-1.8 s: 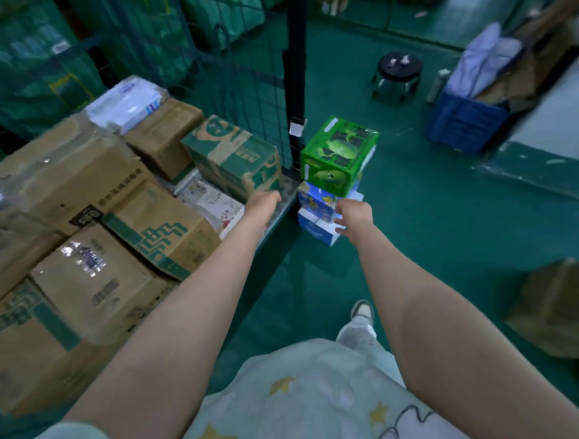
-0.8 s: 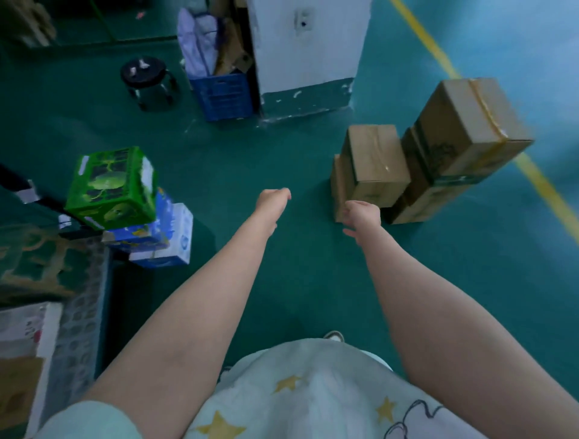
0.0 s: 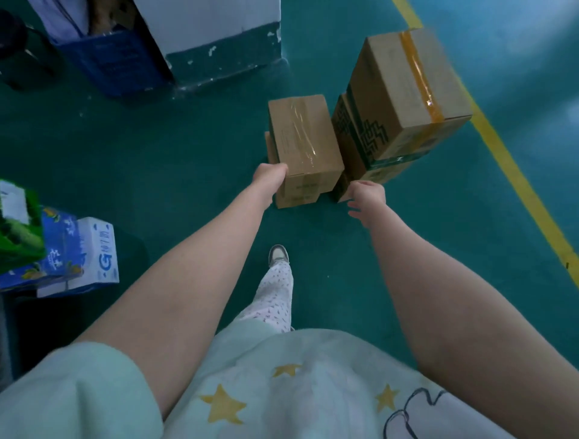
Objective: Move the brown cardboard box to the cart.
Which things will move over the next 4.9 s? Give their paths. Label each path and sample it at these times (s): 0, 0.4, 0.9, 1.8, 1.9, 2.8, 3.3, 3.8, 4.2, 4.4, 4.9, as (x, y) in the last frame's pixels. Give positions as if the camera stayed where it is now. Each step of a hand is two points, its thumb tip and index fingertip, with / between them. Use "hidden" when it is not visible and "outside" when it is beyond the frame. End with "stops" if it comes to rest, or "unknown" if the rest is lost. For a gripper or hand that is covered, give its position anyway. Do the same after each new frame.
brown cardboard box with clear tape: (305, 142) (305, 142) (304, 137) (283, 118) (273, 115) (72, 232) outside outside outside outside outside
left hand: (285, 173)/(283, 173) (295, 130)/(289, 132) (300, 144)/(285, 146) (284, 149)/(268, 144) (275, 147)/(258, 142) (88, 284)/(76, 298) outside outside outside outside outside
right hand: (352, 188)/(348, 184) (350, 140)/(347, 139) (337, 143)/(344, 142) (321, 135)/(328, 133) (314, 127)/(321, 126) (130, 194)/(137, 183) outside outside outside outside outside

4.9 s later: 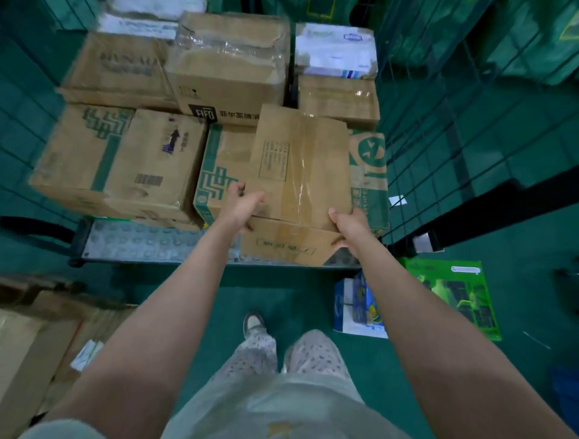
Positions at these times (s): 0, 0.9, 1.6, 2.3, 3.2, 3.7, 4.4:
brown cardboard box with clear tape: (299, 183) (318, 162) (299, 177) (293, 185) stops
left hand: (264, 193)/(248, 186) (304, 155)/(283, 148) (284, 182)/(265, 177) (290, 194)/(264, 186) (291, 164)/(276, 160) (275, 151)/(281, 150) (330, 205)/(339, 207)
right hand: (328, 210)/(340, 211) (351, 174)/(358, 175) (327, 191)/(336, 190) (322, 195)/(339, 191) (323, 178)/(331, 182) (322, 160)/(323, 162) (367, 237)/(365, 237)

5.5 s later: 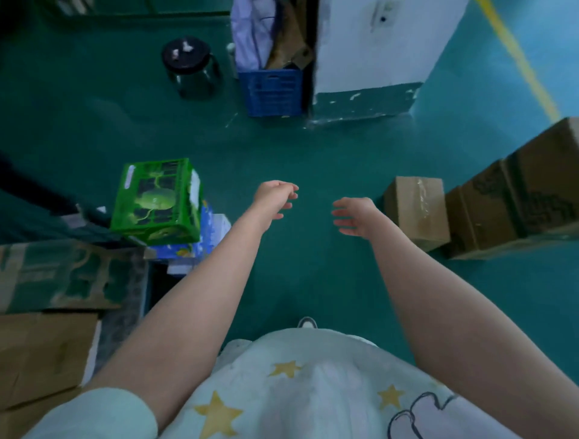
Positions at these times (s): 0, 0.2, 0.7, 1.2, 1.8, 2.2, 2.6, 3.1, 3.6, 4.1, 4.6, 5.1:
brown cardboard box with green print and clear tape: (417, 211) (417, 211) (417, 211) (417, 211) (417, 211) (417, 211) (423, 213) (446, 217) (488, 215) (544, 268) (495, 429) outside
left hand: (289, 190)/(299, 188) (338, 190)/(349, 190) (394, 161)/(403, 165) (425, 140)/(428, 146) (440, 156)/(442, 162) (414, 177)/(413, 177) (404, 186)/(403, 181) (433, 186)/(435, 182) (482, 173)/(482, 169) (564, 204)/(563, 200) (564, 365)/(571, 359) outside
right hand: (337, 204)/(334, 207) (383, 210)/(379, 213) (428, 195)/(425, 199) (445, 186)/(438, 189) (446, 204)/(442, 207) (421, 222)/(420, 224) (414, 234)/(410, 248) (431, 246)/(424, 255) (471, 260)/(461, 270) (490, 322)/(482, 331) outside outside

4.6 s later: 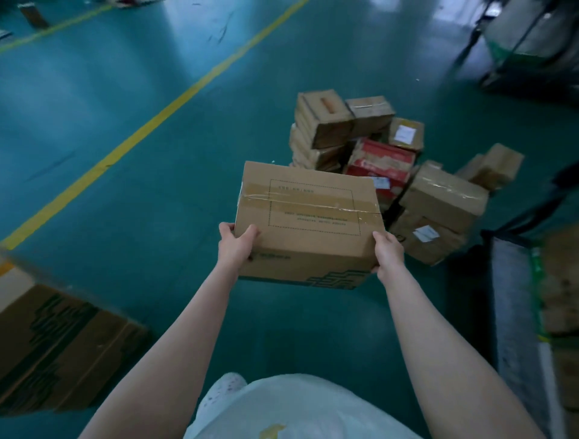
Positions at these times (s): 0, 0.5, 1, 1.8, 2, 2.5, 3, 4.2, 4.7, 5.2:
brown cardboard box with green print and clear tape: (309, 224) (397, 205) (477, 206) outside outside outside outside outside outside outside
left hand: (254, 226)/(239, 226) (354, 180)/(341, 178) (446, 160)/(435, 153) outside outside outside outside outside outside outside
right hand: (377, 232)/(375, 230) (461, 233)/(459, 234) (542, 255)/(541, 260) outside outside outside outside outside outside outside

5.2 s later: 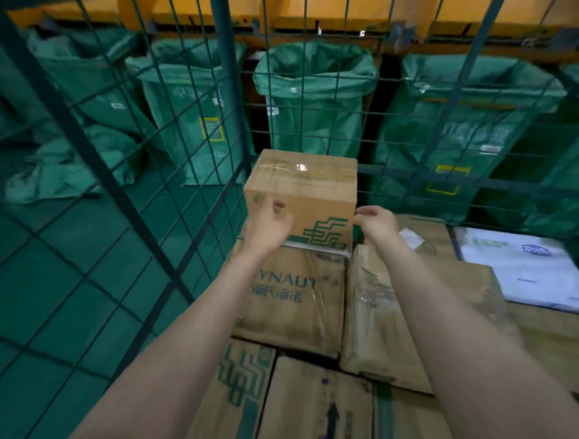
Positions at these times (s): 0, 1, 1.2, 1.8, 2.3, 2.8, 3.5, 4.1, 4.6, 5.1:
left hand: (290, 212)/(285, 203) outside outside outside unknown
right hand: (354, 215)/(356, 210) outside outside unknown

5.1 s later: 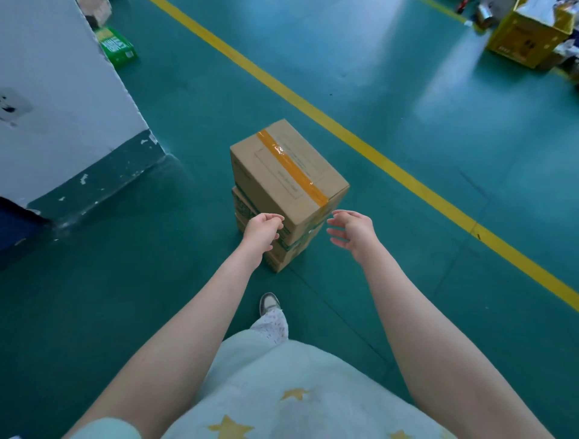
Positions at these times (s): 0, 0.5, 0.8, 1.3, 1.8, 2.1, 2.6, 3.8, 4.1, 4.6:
brown cardboard box with orange tape: (289, 179) (289, 179) (285, 177) (274, 178) (215, 201) (149, 268) outside outside hidden hidden
left hand: (276, 222)/(284, 219) (281, 200)/(282, 199) (289, 203)/(264, 210) (298, 201)/(278, 211) (252, 218)/(234, 231) (203, 292)/(185, 316) outside unknown
right hand: (337, 217)/(331, 214) (324, 179)/(318, 178) (334, 173)/(342, 167) (318, 164)/(323, 157) (258, 165)/(257, 151) (191, 213)/(182, 192) outside unknown

